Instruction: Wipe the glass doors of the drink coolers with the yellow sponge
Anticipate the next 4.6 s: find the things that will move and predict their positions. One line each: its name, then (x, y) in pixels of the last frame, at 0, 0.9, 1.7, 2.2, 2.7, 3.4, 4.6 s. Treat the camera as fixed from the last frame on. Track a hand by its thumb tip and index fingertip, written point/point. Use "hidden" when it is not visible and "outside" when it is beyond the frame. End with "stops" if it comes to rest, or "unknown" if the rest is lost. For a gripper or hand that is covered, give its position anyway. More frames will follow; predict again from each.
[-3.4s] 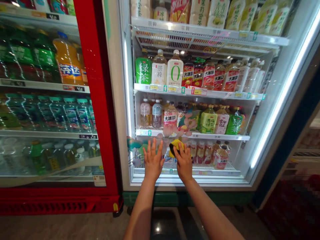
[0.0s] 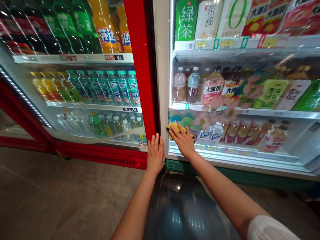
yellow and black sponge: (175, 129) (208, 138) (225, 141) (237, 140) (250, 135) (282, 128) (315, 145)
left hand: (162, 152)/(162, 136) (186, 152)/(188, 137) (212, 150)/(217, 134) (226, 154)/(235, 139) (237, 152)/(247, 137) (256, 151)/(277, 138) (273, 155)/(303, 145)
right hand: (175, 139)/(167, 133) (208, 144)/(199, 140) (227, 148)/(218, 145) (239, 147)/(231, 143) (254, 144)/(245, 138) (282, 142)/(279, 130) (311, 154)/(319, 138)

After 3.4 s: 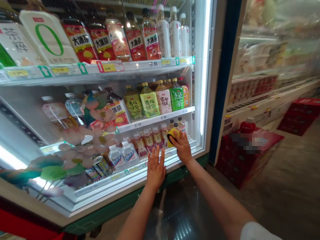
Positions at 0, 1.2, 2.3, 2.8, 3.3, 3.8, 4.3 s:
yellow and black sponge: (174, 135) (198, 136) (201, 139) (200, 143) (202, 147) (200, 152) (195, 149)
left hand: (163, 165)/(164, 150) (177, 160)/(184, 146) (186, 161)/(191, 147) (185, 162)/(190, 148) (184, 163)/(190, 149) (180, 165)/(186, 152) (171, 168)/(178, 156)
right hand: (179, 145)/(170, 139) (200, 144)/(197, 131) (202, 146)/(204, 133) (201, 149)/(204, 137) (203, 151)/(206, 141) (200, 153)/(206, 144) (195, 157)/(197, 143)

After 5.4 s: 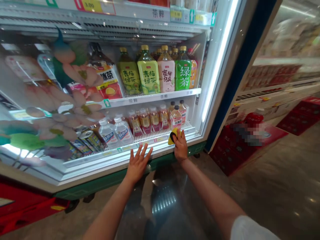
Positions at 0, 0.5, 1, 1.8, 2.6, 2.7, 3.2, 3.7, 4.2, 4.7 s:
yellow and black sponge: (174, 137) (162, 141) (157, 147) (131, 156) (103, 157) (99, 161) (82, 167) (71, 173) (58, 177) (45, 179)
left hand: (144, 161)/(152, 149) (133, 165)/(142, 153) (117, 171)/(122, 156) (96, 180)/(97, 165) (72, 191)/(66, 173) (70, 192)/(64, 174) (53, 202)/(37, 186) (41, 210)/(14, 198) (21, 219)/outside (2, 230)/outside
right hand: (175, 143)/(169, 136) (165, 147)/(157, 144) (160, 150)/(151, 148) (133, 163)/(123, 163) (106, 166)/(94, 165) (102, 170)/(90, 169) (85, 178)/(71, 176) (73, 184)/(59, 182) (57, 190)/(45, 187) (43, 192)/(30, 190)

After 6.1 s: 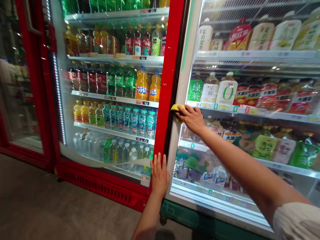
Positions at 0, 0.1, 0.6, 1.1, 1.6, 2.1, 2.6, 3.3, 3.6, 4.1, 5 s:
yellow and black sponge: (177, 110) (178, 107) (180, 158) (174, 195) (174, 178) (177, 129) (178, 99) (182, 121) (188, 157) (180, 170) (181, 190)
left hand: (164, 170)/(165, 155) (165, 169)/(165, 154) (164, 181)/(165, 166) (159, 191)/(159, 175) (160, 192)/(161, 176) (160, 181)/(165, 164) (163, 151)/(170, 135) (162, 146)/(164, 132) (165, 152)/(172, 138) (162, 157)/(174, 145) (153, 175)/(165, 164)
right hand: (179, 118)/(177, 117) (181, 116)/(177, 113) (180, 168)/(173, 162) (173, 204)/(167, 199) (173, 187)/(169, 183) (178, 138)/(174, 136) (178, 109)/(173, 105) (184, 131)/(179, 126) (186, 164)/(181, 159) (177, 175)/(175, 174) (178, 195)/(174, 192)

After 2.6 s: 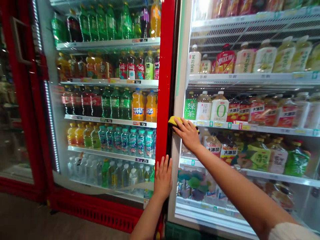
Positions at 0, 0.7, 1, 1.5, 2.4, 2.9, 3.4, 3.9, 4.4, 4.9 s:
yellow and black sponge: (177, 122) (183, 142) (191, 177) (185, 191) (187, 211) (181, 221) (163, 211) (164, 214) (158, 217) (159, 216)
left hand: (167, 175)/(172, 158) (165, 168)/(166, 155) (169, 175)/(174, 160) (166, 181)/(177, 166) (159, 200)/(170, 186) (152, 208)/(163, 196) (148, 210)/(158, 198) (139, 208)/(149, 196) (138, 203)/(147, 195) (137, 205)/(147, 195)
right hand: (178, 132)/(172, 128) (185, 152)/(180, 148) (190, 185)/(185, 179) (183, 198)/(181, 196) (185, 217)/(181, 214) (180, 229)/(177, 224) (165, 218)/(163, 213) (160, 224)/(164, 212) (154, 221)/(160, 214) (160, 217)/(165, 215)

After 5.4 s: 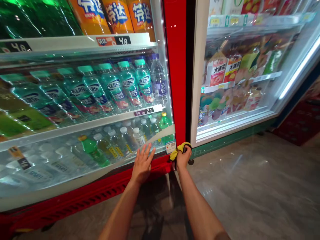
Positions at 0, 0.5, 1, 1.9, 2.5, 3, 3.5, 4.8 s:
yellow and black sponge: (179, 151) (175, 157) (172, 155) (162, 143) (173, 132) (172, 137) (175, 146) (152, 161)
left hand: (147, 161)/(155, 149) (147, 162)/(154, 149) (144, 163)/(151, 150) (139, 164)/(143, 151) (139, 162)/(142, 149) (136, 164)/(138, 150) (139, 165)/(142, 150) (127, 173)/(135, 160)
right hand: (181, 151)/(184, 148) (175, 156)/(178, 152) (171, 154)/(172, 149) (165, 149)/(162, 141) (172, 140)/(170, 129) (172, 146)/(168, 137) (174, 153)/(172, 145) (157, 164)/(150, 159)

